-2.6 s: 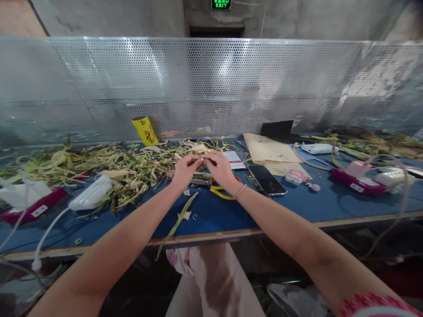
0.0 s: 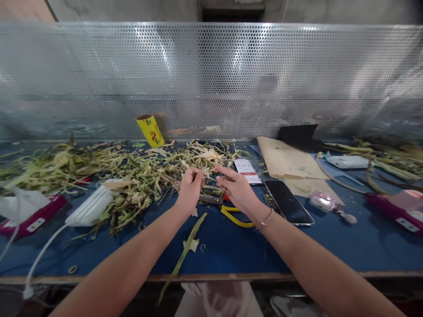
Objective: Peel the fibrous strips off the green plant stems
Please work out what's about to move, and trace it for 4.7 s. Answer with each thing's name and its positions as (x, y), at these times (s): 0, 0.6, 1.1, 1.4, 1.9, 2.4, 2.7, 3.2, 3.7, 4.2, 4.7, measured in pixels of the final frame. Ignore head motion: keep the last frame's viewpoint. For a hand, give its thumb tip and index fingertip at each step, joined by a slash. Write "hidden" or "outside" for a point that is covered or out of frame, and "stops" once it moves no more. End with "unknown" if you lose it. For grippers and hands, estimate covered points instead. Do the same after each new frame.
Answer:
left hand: (202, 170)/(200, 176) (212, 171)/(207, 176) (212, 171)/(208, 175) (213, 174)/(211, 177) (218, 175)/(215, 178) (223, 183)/(219, 178) (221, 182)/(220, 176) (218, 177)/(217, 176) (208, 172)/(209, 178) (211, 172)/(208, 178) (210, 170)/(205, 176)
right hand: (216, 178)/(213, 166) (223, 171)/(223, 160) (220, 166)/(220, 173) (217, 170)/(219, 179) (218, 172)/(221, 175) (220, 170)/(223, 173) (221, 169)/(226, 174) (220, 168)/(223, 172) (212, 179)/(215, 182) (213, 177)/(218, 180) (215, 175)/(219, 176)

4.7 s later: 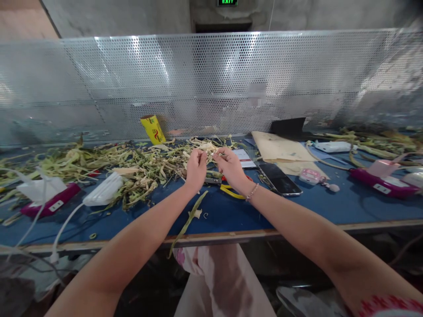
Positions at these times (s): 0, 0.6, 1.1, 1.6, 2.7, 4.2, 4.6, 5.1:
small green plant stem piece: (211, 155) (210, 154) (197, 152) (211, 159) (216, 157) stops
left hand: (207, 152)/(204, 158) (203, 149)/(202, 156) (200, 147)/(197, 155) (212, 157)/(209, 162) (214, 158)/(207, 155) (213, 156)/(208, 154) (215, 157)/(212, 152) (214, 154)/(210, 157)
right hand: (211, 154)/(215, 156) (211, 153)/(216, 156) (246, 149)/(244, 149) (240, 150)/(236, 148) (215, 152)/(219, 153) (214, 156)/(213, 153) (217, 153)/(215, 155) (216, 155)/(214, 159)

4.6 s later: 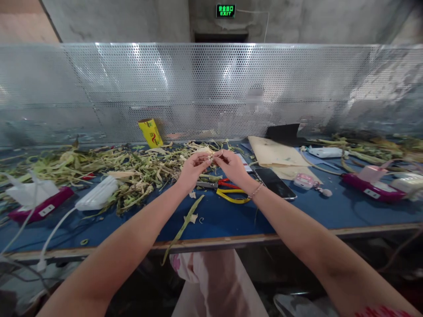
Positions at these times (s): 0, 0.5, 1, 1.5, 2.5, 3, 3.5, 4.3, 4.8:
right hand: (215, 158)/(213, 160) (214, 160)/(212, 163) (214, 158)/(213, 163) (213, 160)/(217, 167) (211, 167)/(208, 168) (210, 164)/(208, 166) (212, 161)/(213, 161) (213, 163)/(212, 166) (216, 157)/(214, 159)

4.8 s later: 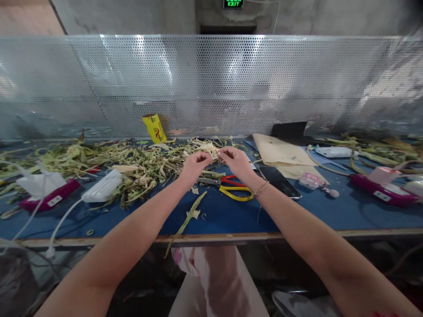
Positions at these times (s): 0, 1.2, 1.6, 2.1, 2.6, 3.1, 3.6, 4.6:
left hand: (215, 158)/(211, 160) (216, 156)/(216, 160) (218, 158)/(217, 163) (219, 158)/(218, 164) (217, 163)/(219, 163) (217, 161)/(218, 162) (215, 162)/(214, 158) (219, 160)/(217, 161)
right hand: (219, 153)/(217, 155) (215, 157)/(215, 157) (215, 153)/(213, 155) (215, 157)/(215, 158) stops

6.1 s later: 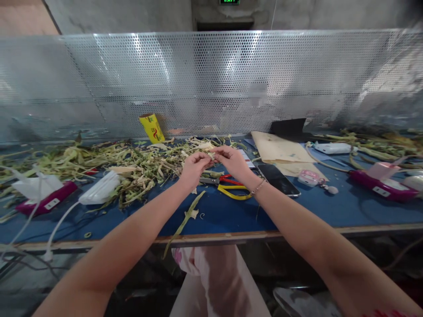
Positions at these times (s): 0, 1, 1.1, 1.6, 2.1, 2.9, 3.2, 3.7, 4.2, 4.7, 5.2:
right hand: (214, 156)/(209, 153) (213, 153)/(213, 154) (213, 153)/(213, 154) (213, 154)/(214, 155) (214, 153)/(214, 149) (212, 153)/(213, 152) (212, 153)/(212, 153) (214, 153)/(213, 152) (214, 151)/(215, 151) (218, 149)/(212, 148) (218, 149)/(212, 148)

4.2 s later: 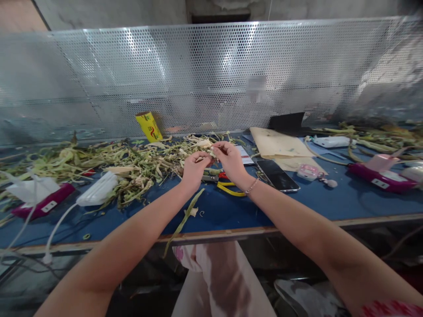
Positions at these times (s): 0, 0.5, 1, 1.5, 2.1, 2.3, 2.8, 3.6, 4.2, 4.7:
right hand: (213, 148)/(213, 148) (217, 146)/(210, 145) (217, 146)/(210, 145) (216, 146)/(210, 146) (218, 145)/(211, 145) stops

